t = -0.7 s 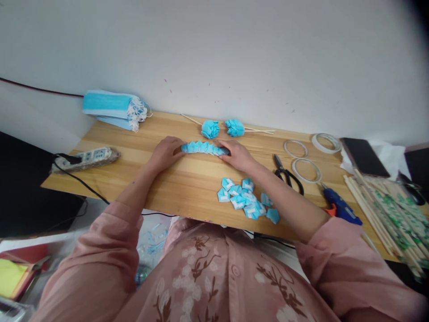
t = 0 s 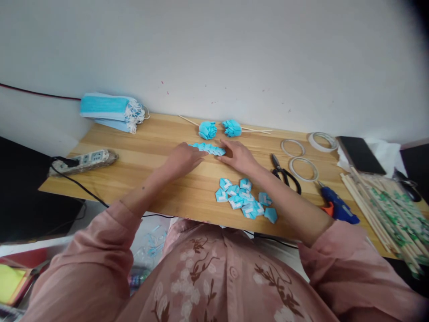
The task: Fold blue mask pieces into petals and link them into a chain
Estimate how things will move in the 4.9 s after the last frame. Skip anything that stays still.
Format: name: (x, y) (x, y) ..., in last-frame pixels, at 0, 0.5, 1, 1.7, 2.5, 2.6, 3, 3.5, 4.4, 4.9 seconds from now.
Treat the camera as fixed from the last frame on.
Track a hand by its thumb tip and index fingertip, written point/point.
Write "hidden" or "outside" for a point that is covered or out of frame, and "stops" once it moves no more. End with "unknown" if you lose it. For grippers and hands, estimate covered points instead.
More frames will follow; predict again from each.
folded blue mask petal: (245, 185) (245, 185) (245, 185) (245, 185) (245, 185) (245, 185) (246, 184) (243, 158) (234, 152) (231, 151)
left hand: (201, 158)/(204, 157) (209, 160)/(207, 159) (210, 160)/(208, 160) (212, 159)/(212, 157) (211, 160)/(211, 155) (210, 160)/(211, 156) (207, 162)/(212, 155) (241, 158)/(237, 161) (235, 157)/(227, 161) (235, 155)/(227, 160)
right hand: (218, 157)/(218, 141) (221, 155)/(217, 142) (220, 156)/(216, 144) (222, 158)/(218, 156) (250, 182)/(242, 175) (249, 183)/(242, 177) (251, 182)/(251, 181) (248, 156)/(243, 145) (240, 155)/(240, 146) (238, 155)/(232, 156)

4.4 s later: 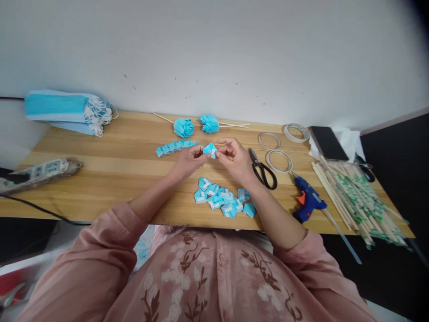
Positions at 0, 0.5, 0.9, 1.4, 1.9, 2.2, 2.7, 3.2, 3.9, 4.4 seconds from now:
right hand: (216, 153)/(216, 144) (214, 153)/(210, 154) (214, 155)/(210, 156) (214, 154)/(211, 157) (220, 148)/(215, 149) (212, 156)/(212, 145) stops

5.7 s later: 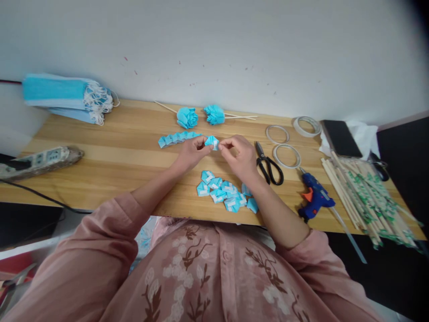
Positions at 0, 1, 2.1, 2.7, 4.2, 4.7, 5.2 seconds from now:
right hand: (221, 145)/(219, 149) (219, 148)/(216, 152) (220, 146)/(217, 151) (217, 150)/(216, 135) (218, 151)/(217, 154) stops

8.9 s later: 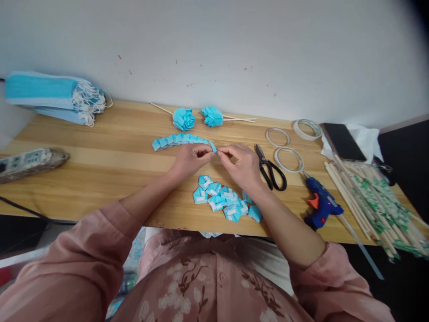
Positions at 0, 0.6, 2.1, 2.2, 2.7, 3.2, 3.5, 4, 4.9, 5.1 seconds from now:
right hand: (219, 153)/(216, 156) (219, 152)/(215, 156) (218, 151)/(221, 134) (217, 152)/(220, 134) (218, 154)/(216, 136) (217, 152)/(217, 135) (220, 149)/(220, 134) (221, 152)/(217, 155) (219, 153)/(214, 157) (220, 153)/(215, 157)

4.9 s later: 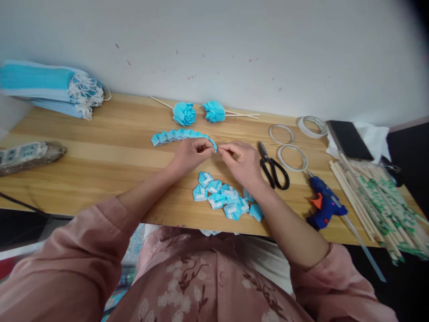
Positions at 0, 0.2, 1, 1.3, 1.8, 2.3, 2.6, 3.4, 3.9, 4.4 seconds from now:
folded blue mask petal: (214, 146) (214, 146) (215, 146) (216, 146) (216, 138) (216, 136) (227, 152) (225, 130) (220, 136) (211, 142)
left hand: (214, 150)/(210, 155) (214, 149)/(210, 155) (214, 150)/(211, 156) (214, 150)/(211, 156) (209, 145)/(206, 150) (207, 143)/(205, 147) (218, 157)/(212, 160) (184, 128)/(188, 133) (194, 147)/(195, 147) (195, 148)/(197, 148)
right hand: (220, 149)/(215, 154) (221, 149)/(215, 154) (222, 149)/(217, 155) (222, 150)/(217, 154) (233, 140)/(229, 144) (234, 260)/(245, 270) (258, 208)/(242, 202) (227, 124)/(231, 130) (222, 132)/(226, 137) (213, 137)/(217, 142)

